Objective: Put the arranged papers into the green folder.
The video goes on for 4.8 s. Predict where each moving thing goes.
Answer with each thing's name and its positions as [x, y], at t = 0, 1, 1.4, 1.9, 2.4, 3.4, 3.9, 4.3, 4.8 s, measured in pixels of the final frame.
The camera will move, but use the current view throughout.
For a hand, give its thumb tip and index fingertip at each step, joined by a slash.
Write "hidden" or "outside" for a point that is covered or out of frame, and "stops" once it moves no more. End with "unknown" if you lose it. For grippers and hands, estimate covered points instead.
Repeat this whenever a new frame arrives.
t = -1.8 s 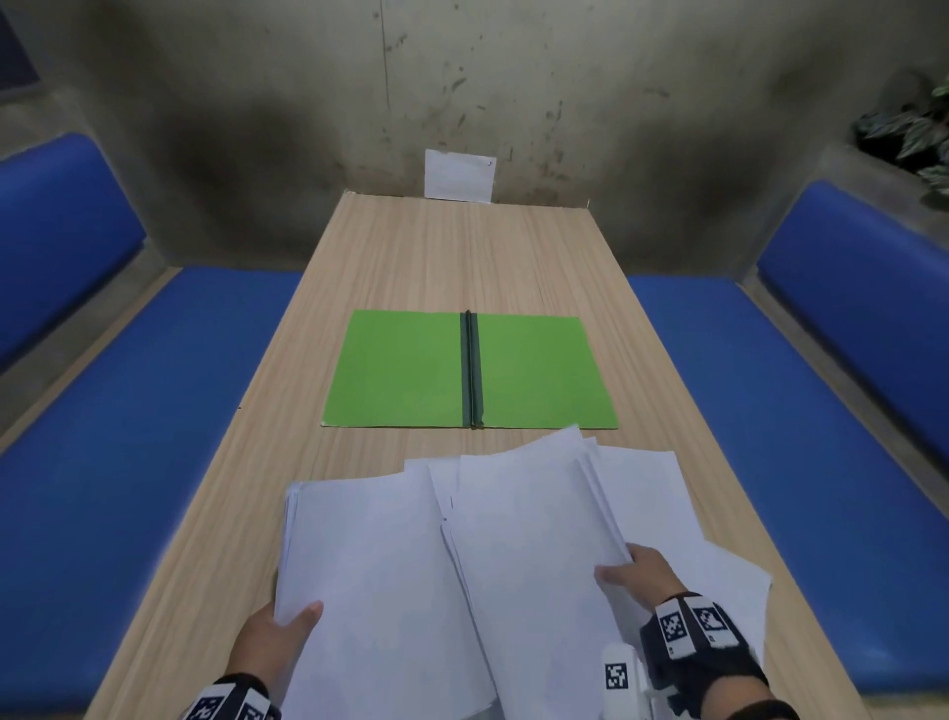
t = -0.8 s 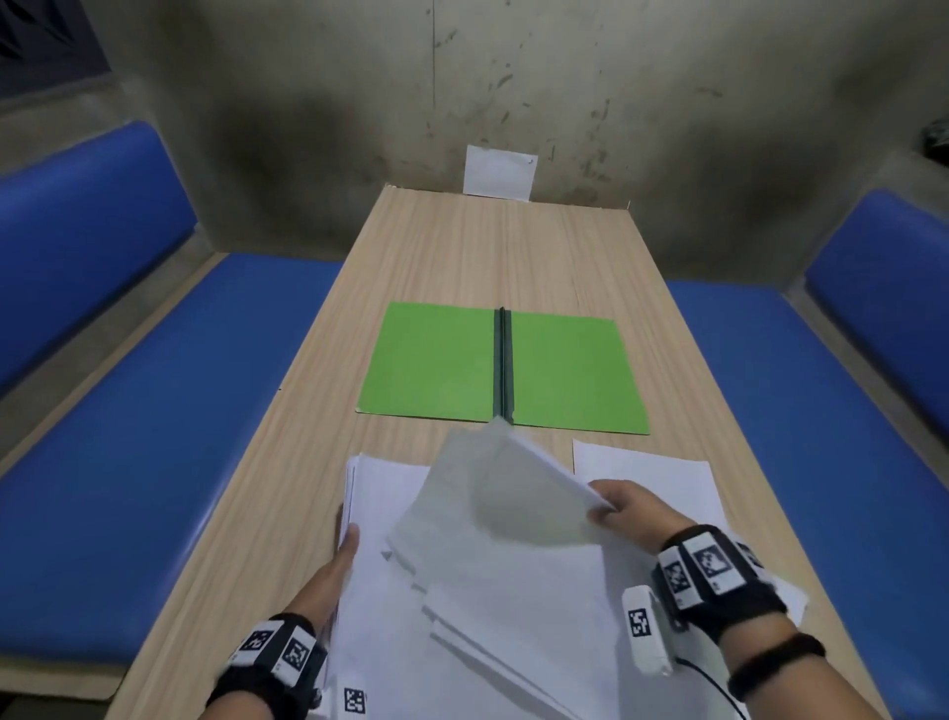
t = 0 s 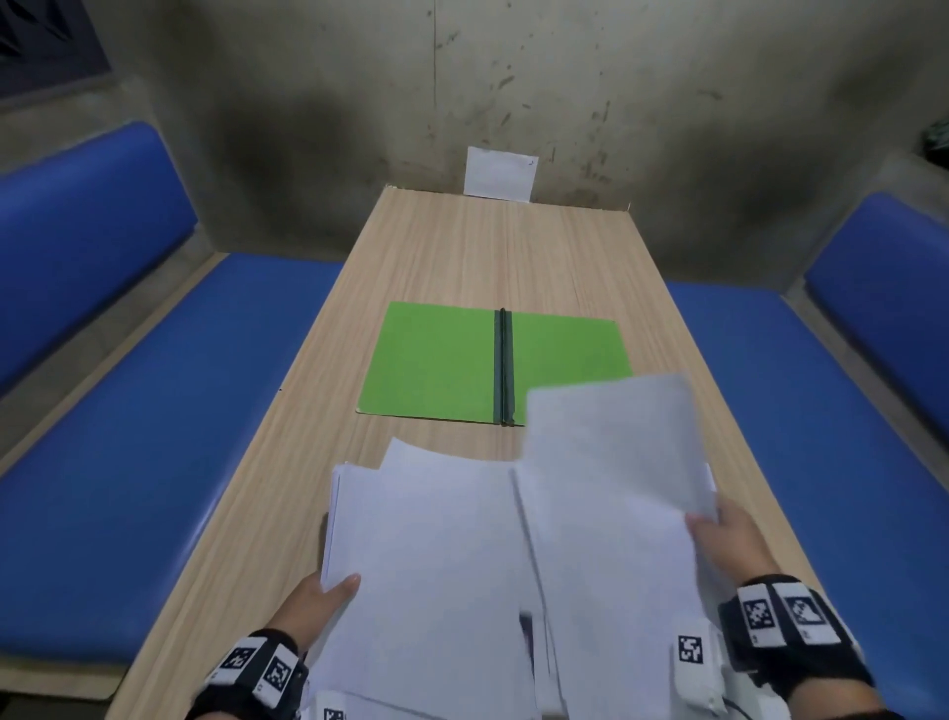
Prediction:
thick stack of white paper: [423, 586] [456, 560] [453, 418] [448, 496] [442, 498] [396, 556] [426, 563] [464, 554] [480, 546]
few loose white sheets: [684, 555] [684, 555] [684, 555] [684, 555] [684, 555] [626, 561] [694, 437] [559, 509] [541, 518]
left hand: [363, 568]/[354, 570] [389, 566]/[375, 545] [364, 509]/[367, 470] [386, 502]/[373, 438] [351, 443]/[353, 419] [344, 563]/[337, 553] [370, 566]/[361, 548] [418, 535]/[411, 525] [362, 492]/[400, 503]
right hand: [692, 516]/[680, 500] [496, 566]/[507, 563] [513, 470]/[519, 445] [570, 428]/[521, 416] [505, 447]/[516, 428] [665, 576]/[693, 569] [711, 488]/[702, 485] [592, 552]/[589, 538] [568, 596]/[561, 575]

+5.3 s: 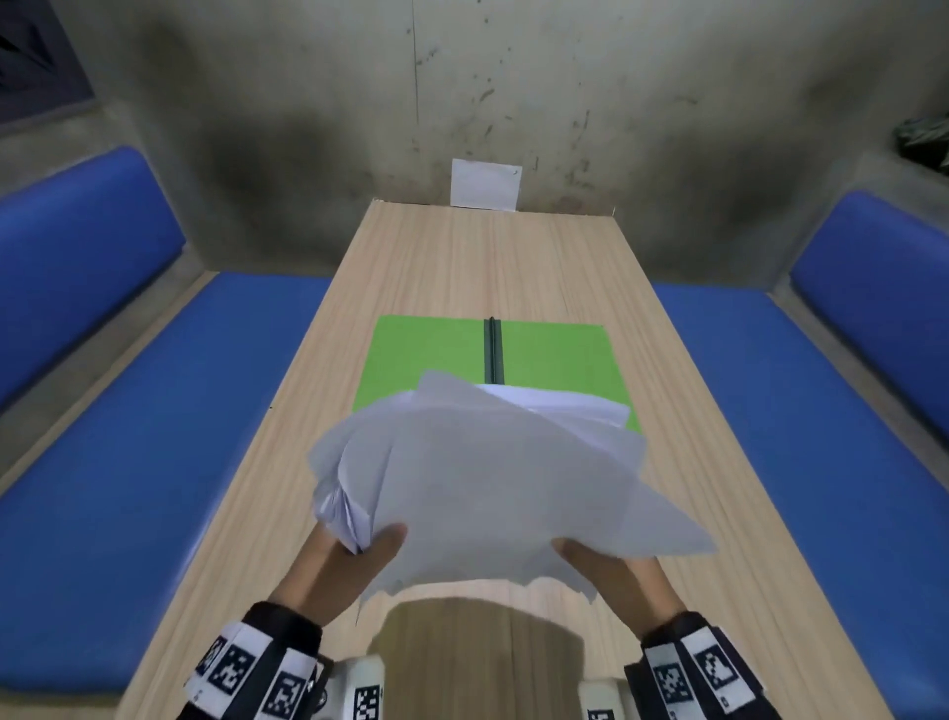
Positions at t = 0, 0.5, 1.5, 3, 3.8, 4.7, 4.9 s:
thick stack of white paper: [482, 493] [494, 525] [491, 533] [510, 456] [504, 502] [509, 483] [504, 488]
left hand: [412, 515]/[401, 502] [378, 489]/[411, 453] [438, 548]/[434, 494] [423, 495]/[424, 503] [397, 442]/[395, 440] [417, 511]/[386, 458] [403, 477]/[391, 446]
right hand: [557, 543]/[565, 549] [636, 464]/[569, 449] [540, 537]/[545, 506] [574, 485]/[585, 471] [619, 459]/[606, 484] [576, 498]/[590, 467] [631, 483]/[593, 465]

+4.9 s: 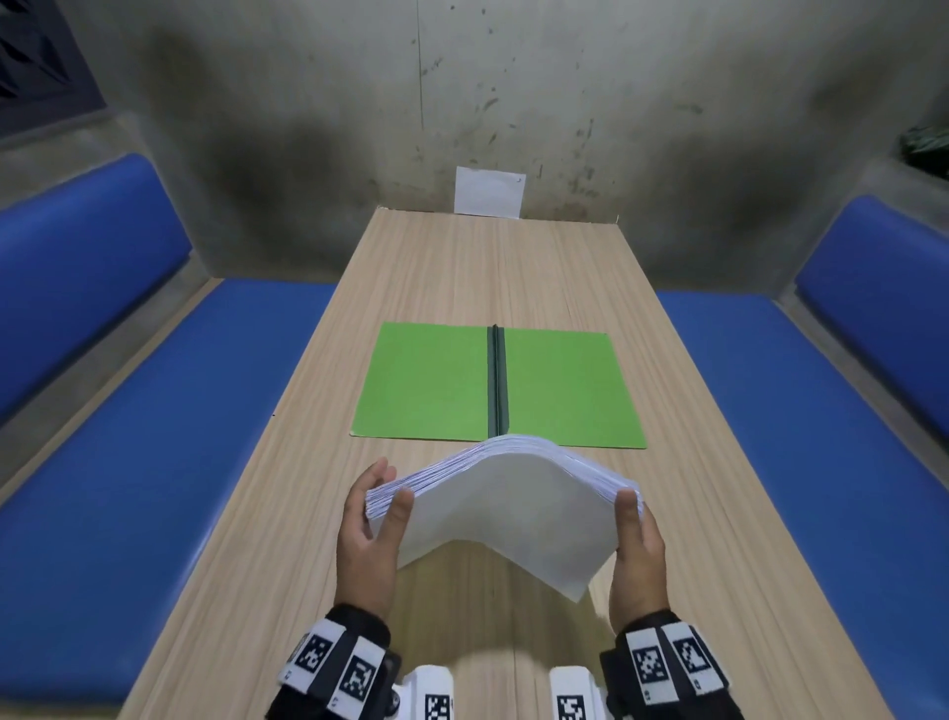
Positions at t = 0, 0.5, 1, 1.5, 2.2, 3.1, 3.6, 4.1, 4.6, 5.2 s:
thick stack of white paper: [507, 500] [515, 499] [510, 493] [501, 527] [520, 519] [504, 530] [503, 524] [506, 520] [497, 537] [517, 513]
left hand: [404, 490]/[394, 456] [431, 499]/[401, 465] [409, 499]/[399, 485] [393, 519]/[374, 500] [428, 475]/[431, 452] [453, 571]/[446, 546] [450, 524]/[448, 495] [481, 514]/[474, 407] [396, 505]/[404, 487] [430, 545]/[424, 484]
right hand: [636, 498]/[597, 477] [571, 484]/[597, 477] [589, 514]/[600, 487] [592, 528]/[588, 508] [619, 488]/[638, 487] [545, 572]/[546, 552] [549, 530]/[555, 498] [544, 505]/[557, 518] [614, 520]/[640, 451] [617, 530]/[604, 510]

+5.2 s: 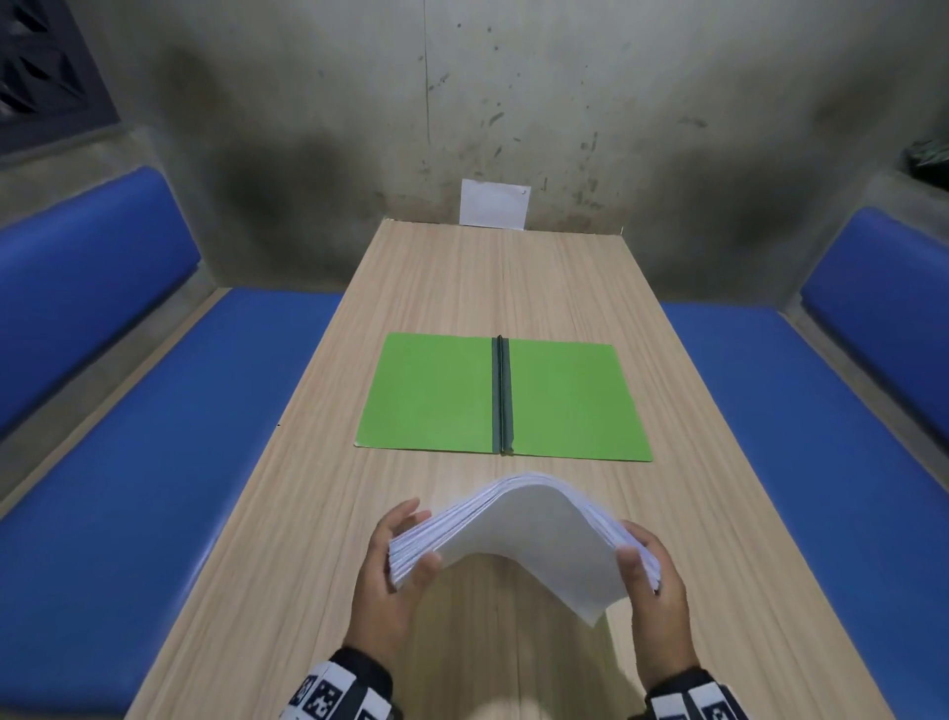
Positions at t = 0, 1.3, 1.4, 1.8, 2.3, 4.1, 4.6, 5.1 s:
thick stack of white paper: [522, 530] [523, 519] [523, 520] [514, 513] [512, 548] hidden hidden hidden
left hand: [435, 563]/[428, 499] [459, 520]/[414, 462] [440, 516]/[432, 487] [409, 521]/[386, 490] [407, 532]/[398, 505] unknown
right hand: [623, 549]/[609, 528] [606, 536]/[612, 522] [605, 532]/[611, 517] [609, 539]/[614, 510] [598, 549]/[600, 529] unknown

